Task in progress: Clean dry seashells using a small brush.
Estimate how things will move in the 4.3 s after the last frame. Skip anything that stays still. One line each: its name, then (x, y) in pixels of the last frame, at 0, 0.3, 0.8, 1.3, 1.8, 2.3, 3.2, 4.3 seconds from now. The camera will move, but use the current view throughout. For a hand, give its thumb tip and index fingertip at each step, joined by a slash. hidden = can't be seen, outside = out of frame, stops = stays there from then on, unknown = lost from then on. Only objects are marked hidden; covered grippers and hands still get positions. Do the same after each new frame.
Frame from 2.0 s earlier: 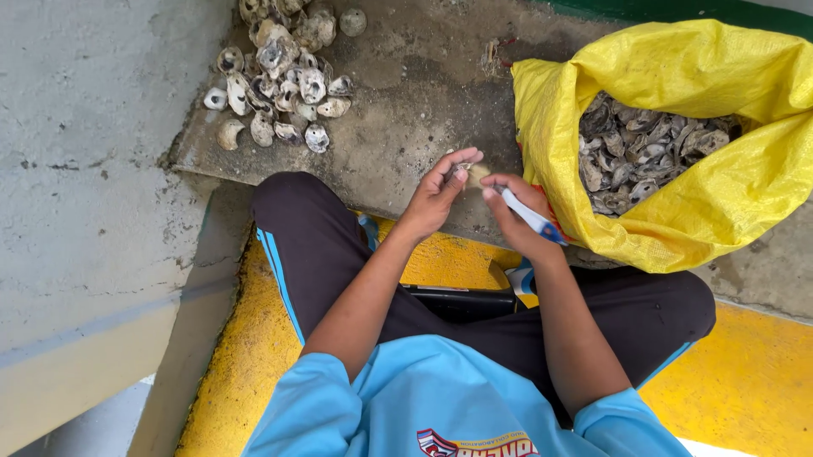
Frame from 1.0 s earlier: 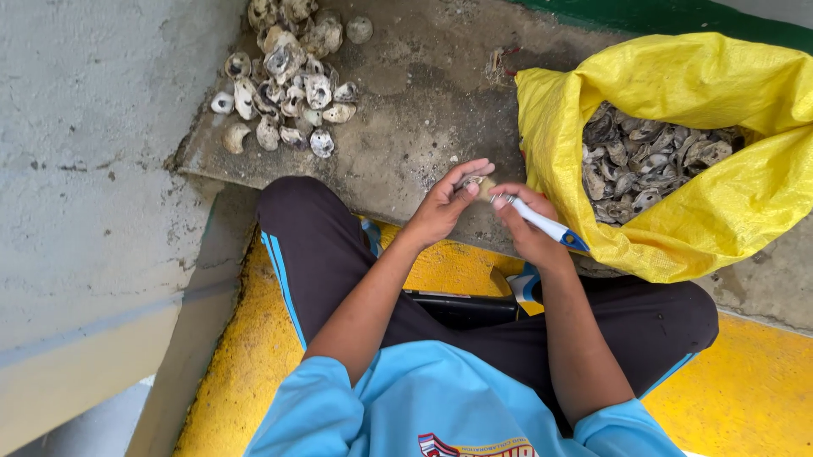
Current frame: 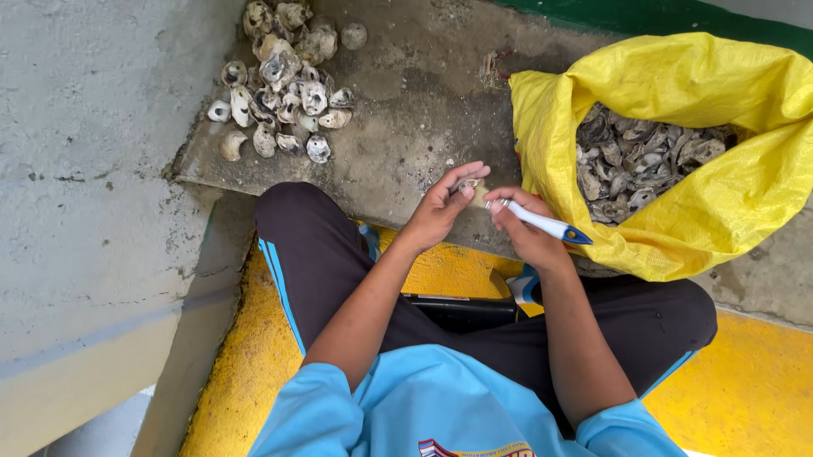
small paintbrush with white and blue handle: (528, 217) (524, 216) (520, 217) (524, 220) (523, 219) (515, 222) (507, 223) (455, 259)
left hand: (472, 187)/(481, 162) (469, 185)/(479, 160) (463, 181)/(475, 160) (465, 182)/(475, 159) (465, 180)/(475, 156) (461, 174)/(472, 151) (458, 177)/(463, 154) (543, 155)/(555, 139)
right hand: (489, 208)/(484, 201) (491, 211)/(486, 204) (490, 207)/(487, 197) (489, 209)/(484, 201) (488, 207)/(482, 200) (479, 207)/(476, 197) (482, 210)/(477, 200) (441, 265)/(443, 249)

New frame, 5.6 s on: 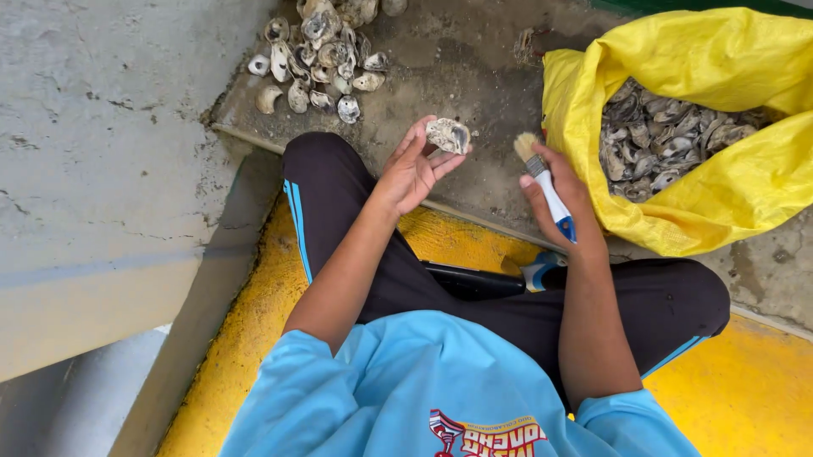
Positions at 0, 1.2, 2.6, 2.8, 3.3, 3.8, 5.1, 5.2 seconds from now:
small paintbrush with white and blue handle: (547, 188) (509, 193) (521, 184) (534, 176) (527, 182) (518, 191) (527, 170) (538, 167)
rough whitish oyster shell: (447, 135) (450, 143) (457, 150) (460, 152) (455, 147) stops
left hand: (417, 128)/(437, 117) (433, 139)/(451, 126) (472, 173)/(455, 127) (474, 174)/(459, 129) (470, 171)/(452, 126) (463, 164)/(445, 120) stops
right hand: (522, 179)/(532, 149) (485, 191)/(480, 171) (501, 174)/(500, 158) (512, 174)/(506, 159) (498, 178)/(497, 170) (490, 189)/(491, 176) (505, 158)/(506, 158) (514, 149)/(514, 150)

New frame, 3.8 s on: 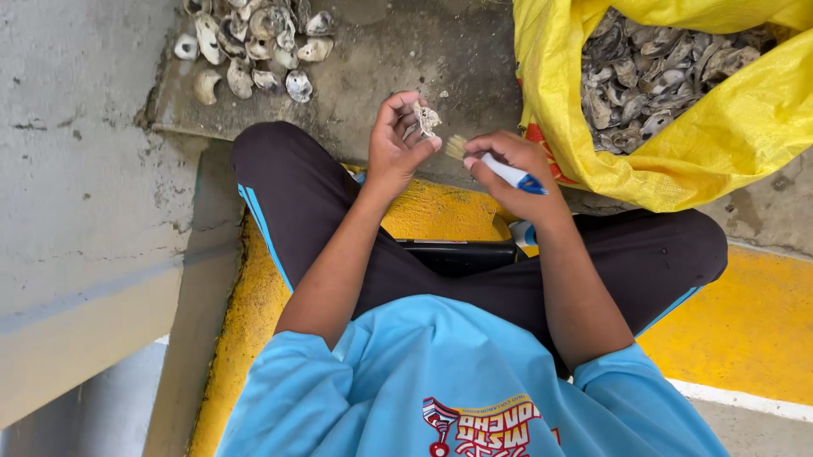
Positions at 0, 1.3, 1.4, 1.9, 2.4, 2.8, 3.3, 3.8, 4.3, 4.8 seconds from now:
small paintbrush with white and blue handle: (497, 168) (505, 144) (515, 140) (502, 144) (513, 146) (501, 148) (511, 144) (467, 164) (469, 167) (469, 172)
left hand: (437, 143)/(415, 97) (442, 150)/(413, 102) (442, 147)/(412, 100) (441, 149)/(412, 103) (444, 152)/(417, 103) (444, 152)/(417, 104) (436, 144)/(410, 98) (429, 136)/(413, 100) (421, 125)/(421, 105) (403, 118)/(413, 100)
right hand: (467, 168)/(467, 154) (481, 133)/(482, 133) (489, 123)/(489, 124) (479, 133)/(483, 133) (503, 134)/(501, 133) (476, 143)/(483, 141) (484, 141)/(494, 134) (457, 167)/(454, 159) (454, 172)/(451, 163) (460, 175)/(457, 167)

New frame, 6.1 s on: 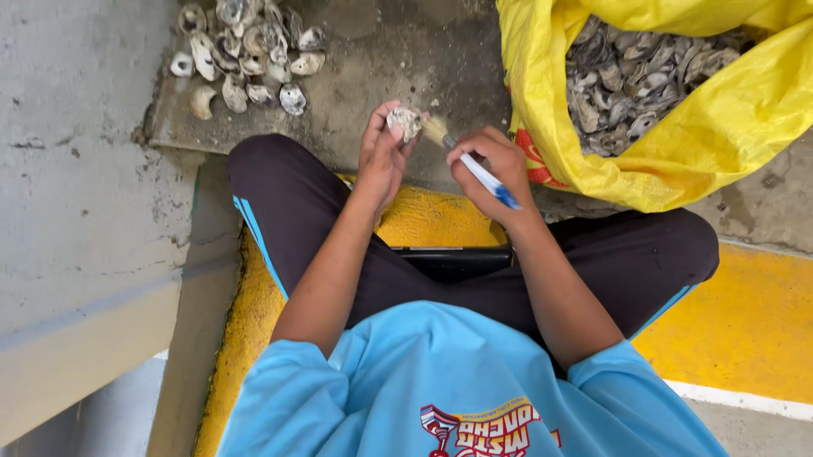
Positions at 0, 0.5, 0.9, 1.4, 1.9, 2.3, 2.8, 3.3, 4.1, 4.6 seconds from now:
left hand: (399, 127)/(399, 105) (398, 131)/(401, 110) (395, 132)/(395, 110) (399, 135)/(402, 112) (400, 126)/(399, 103) (403, 131)/(402, 106) (409, 131)/(407, 108) (411, 139)/(410, 119) (401, 135)/(398, 110) (410, 131)/(405, 106)
right hand: (457, 163)/(453, 154) (446, 179)/(449, 172) (460, 159)/(456, 152) (447, 177)/(448, 170) (456, 161)/(459, 152) (452, 169)/(458, 163) (463, 162)/(461, 156) (459, 173)/(462, 171) (457, 161)/(452, 155) (453, 159)/(451, 156)

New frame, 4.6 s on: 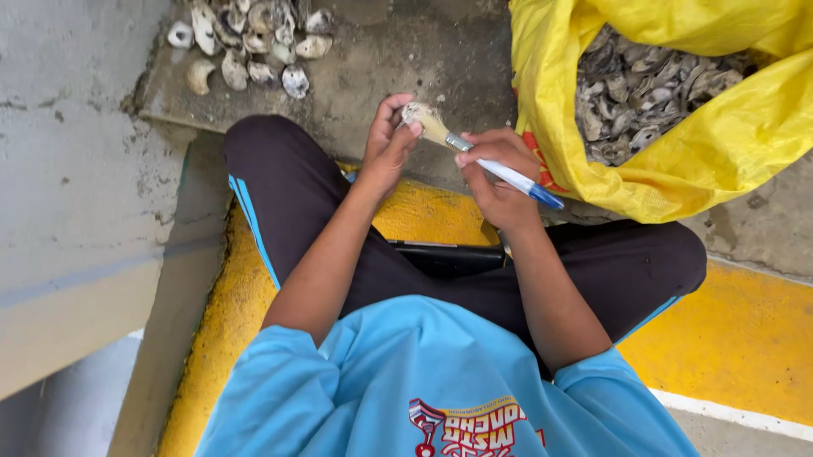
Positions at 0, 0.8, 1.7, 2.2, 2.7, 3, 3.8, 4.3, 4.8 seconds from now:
left hand: (416, 124)/(411, 98) (423, 120)/(424, 92) (419, 121)/(418, 96) (425, 130)/(421, 101) (420, 124)/(424, 105) (419, 127)/(418, 106) (412, 128)/(416, 109) (398, 115)/(409, 102) (408, 124)/(415, 105)
right hand: (461, 157)/(459, 153) (465, 155)/(473, 163) (474, 148)/(471, 143) (462, 158)/(463, 153) (463, 159)/(466, 163) (463, 158)/(465, 157) (454, 164)/(455, 164) (463, 161)/(459, 155) (465, 159)/(459, 155)

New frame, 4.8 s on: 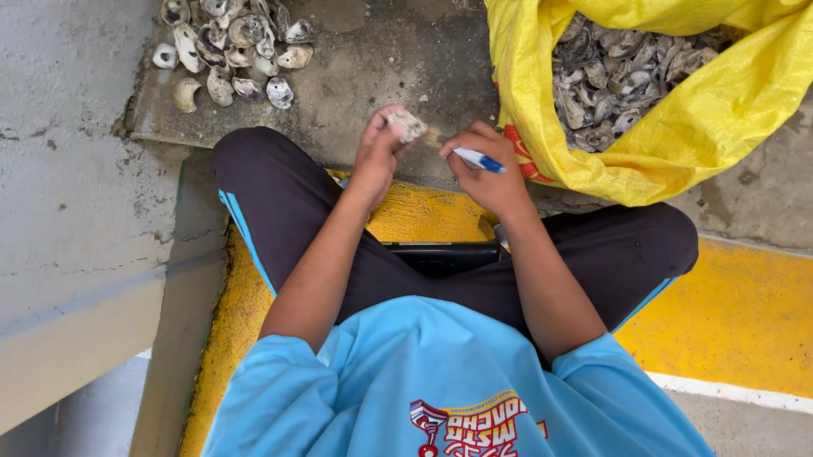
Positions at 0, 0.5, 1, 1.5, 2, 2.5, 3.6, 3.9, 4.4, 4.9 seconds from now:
small paintbrush with white and blue handle: (461, 151) (462, 161) (457, 161) (454, 156) (460, 151) (461, 153) (476, 154) (475, 153) (478, 152) (456, 161)
right hand: (452, 159)/(446, 154) (439, 161)/(435, 156) (441, 158)/(444, 158) (441, 161)/(437, 156) (437, 152)/(433, 147) (442, 144)/(445, 145) (452, 155)/(457, 155) (447, 157)/(447, 150) (461, 152)/(464, 148) (443, 170)/(437, 163)

